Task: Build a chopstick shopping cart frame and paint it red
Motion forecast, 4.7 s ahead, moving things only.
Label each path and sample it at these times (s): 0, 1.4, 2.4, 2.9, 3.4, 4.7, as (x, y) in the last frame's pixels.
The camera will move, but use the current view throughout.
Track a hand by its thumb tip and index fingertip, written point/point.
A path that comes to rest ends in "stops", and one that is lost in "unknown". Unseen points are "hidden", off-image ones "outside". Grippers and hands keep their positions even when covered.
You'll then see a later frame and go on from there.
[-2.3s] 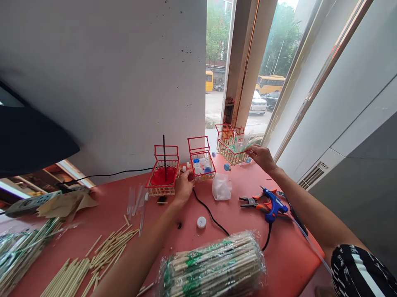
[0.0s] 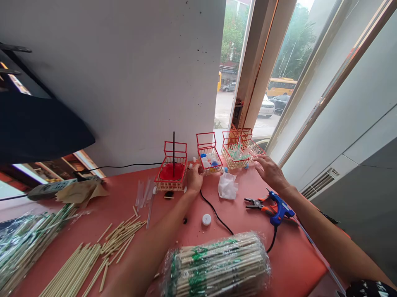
large plastic pack of chopsticks: (217, 266) (217, 266) (211, 260) (208, 249) (57, 295) (102, 270)
right hand: (256, 166)/(252, 160) (227, 211)/(234, 222) (240, 270)/(221, 242) (215, 276)/(210, 240) outside/(130, 271) outside/(136, 258)

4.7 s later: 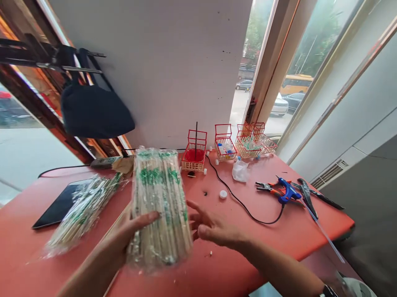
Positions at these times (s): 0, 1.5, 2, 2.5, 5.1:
large plastic pack of chopsticks: (159, 208) (187, 216) (186, 217) (194, 218) (271, 159)
smaller plastic pack of chopsticks: hidden (283, 162) (267, 167) (273, 162) hidden
left hand: (161, 210)/(163, 200) (189, 217)/(187, 211) (187, 217)/(187, 212) (191, 215)/(191, 211) unknown
right hand: (197, 230)/(179, 205) (281, 149)/(278, 150) (267, 154)/(270, 153) (259, 168)/(260, 160) (208, 197)/(212, 204)

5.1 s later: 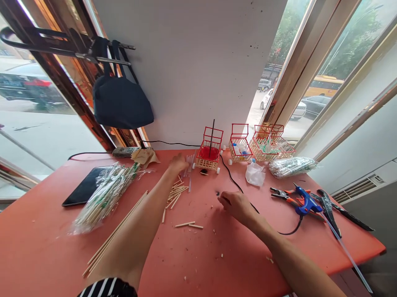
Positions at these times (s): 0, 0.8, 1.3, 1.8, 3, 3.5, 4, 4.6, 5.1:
bunch of short clear glue sticks: (188, 163) (186, 170) hidden hidden (212, 181) (224, 186) (230, 192) (238, 193) (240, 194)
right hand: (221, 197)/(224, 206) (221, 198)/(224, 206) (220, 200)/(224, 208) (219, 200)/(223, 208) (215, 194)/(213, 179) (225, 183)/(212, 188) (217, 194)/(213, 200) (221, 187)/(214, 189) (222, 187)/(212, 190)

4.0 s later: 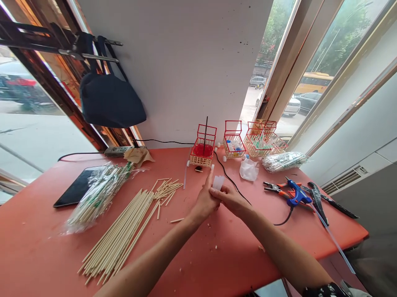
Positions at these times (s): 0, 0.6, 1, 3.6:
left hand: (225, 196)/(216, 171) (226, 197)/(209, 174) (229, 197)/(223, 198) (216, 207)/(216, 213)
right hand: (210, 189)/(208, 195) (215, 182)/(208, 185) (215, 182)/(206, 185) (251, 146)/(252, 143)

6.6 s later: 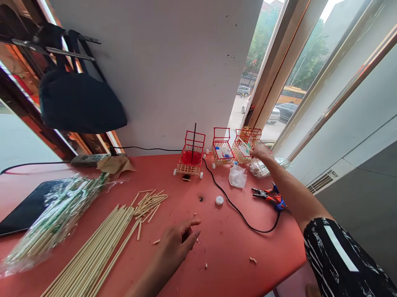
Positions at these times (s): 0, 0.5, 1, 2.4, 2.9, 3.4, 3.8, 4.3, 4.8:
white bottle cap: (219, 200) (219, 200) (219, 200) (219, 200) (219, 200) (219, 200) (219, 200) (209, 214) (208, 225)
single bamboo chopstick: hidden hidden hidden (124, 235) (123, 240) (182, 223) (161, 224) (155, 239) (155, 239)
left hand: (199, 229)/(201, 224) (199, 228)/(201, 225) (192, 221)/(195, 218) (104, 254)/(102, 272) (107, 246)/(105, 261) (184, 223)/(182, 223) (164, 222)/(164, 221) (187, 222)/(189, 214) (211, 225)/(209, 227)
right hand: (246, 152)/(249, 149) (249, 153)/(251, 152) (256, 154)/(255, 153) (252, 239)/(253, 241) (237, 246)/(238, 249) (223, 203)/(219, 197) (220, 203)/(218, 199) (214, 212)/(202, 209) (210, 221)/(196, 218)

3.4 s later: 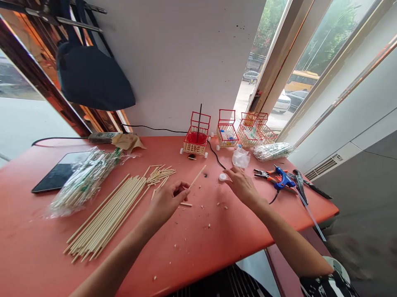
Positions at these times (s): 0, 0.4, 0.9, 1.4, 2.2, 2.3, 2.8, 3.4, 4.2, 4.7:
white bottle cap: (223, 177) (222, 177) (213, 183) (212, 193) (209, 195) (209, 195) (208, 187) (212, 189) stops
single bamboo chopstick: (189, 187) (171, 188) (168, 190) stops
left hand: (191, 189)/(189, 191) (173, 189)/(173, 191) (194, 189)/(195, 184) (215, 192)/(213, 196) (213, 195)/(211, 198) (212, 193)/(210, 196) (212, 191)/(211, 188) (203, 192)/(213, 186) (203, 197)/(214, 190) (210, 195)/(214, 193)
right hand: (226, 180)/(222, 175) (223, 180)/(222, 177) (218, 181)/(206, 181) (214, 190)/(202, 189) (210, 193)/(200, 193) (210, 193)/(200, 191) (210, 184)/(211, 189) (216, 189)/(214, 187) (216, 197)/(210, 193) (212, 195)/(213, 195)

